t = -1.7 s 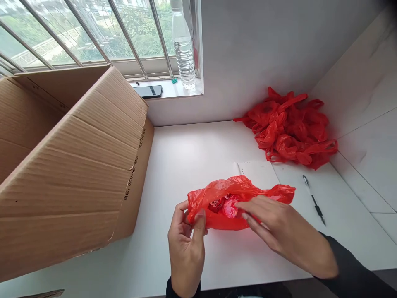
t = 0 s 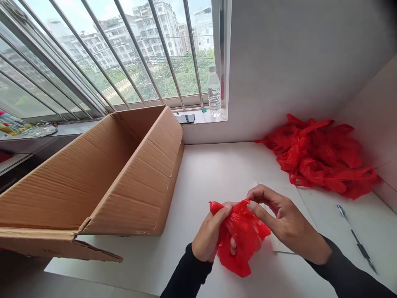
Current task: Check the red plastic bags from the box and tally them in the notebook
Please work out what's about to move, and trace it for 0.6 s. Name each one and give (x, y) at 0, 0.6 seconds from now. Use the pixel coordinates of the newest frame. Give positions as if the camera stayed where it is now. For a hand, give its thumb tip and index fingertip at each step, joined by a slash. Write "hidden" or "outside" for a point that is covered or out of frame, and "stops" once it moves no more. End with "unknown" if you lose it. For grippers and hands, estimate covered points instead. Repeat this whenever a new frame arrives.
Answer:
left hand: (231, 202)/(244, 215) (226, 224)/(232, 215)
right hand: (251, 203)/(250, 209) (239, 223)/(230, 205)

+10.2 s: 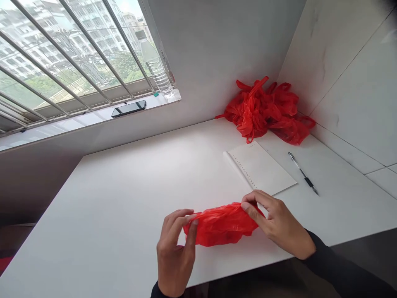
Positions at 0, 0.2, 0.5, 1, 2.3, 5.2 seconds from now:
red plastic bag: (221, 224) (216, 220) (224, 224) (203, 240) (199, 253) (220, 249)
left hand: (192, 222)/(196, 220) (189, 224)/(179, 206) (191, 226)/(193, 220) (201, 259)/(182, 258) (157, 265)/(163, 253) unknown
right hand: (246, 203)/(246, 211) (255, 203)/(254, 200) (258, 206)/(255, 193) (233, 259)/(232, 272) (236, 237)/(220, 233) (221, 294)/(206, 278)

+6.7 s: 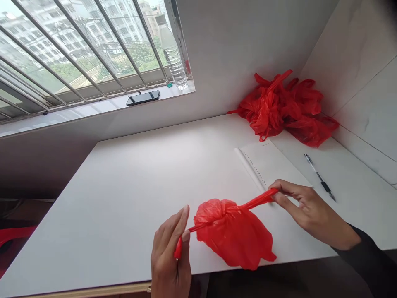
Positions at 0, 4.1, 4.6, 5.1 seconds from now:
red plastic bag: (267, 118) (267, 118) (261, 114) (233, 167)
right hand: (266, 195)/(271, 208) (237, 185)/(229, 180) (255, 117)/(256, 114) (258, 178)/(246, 166)

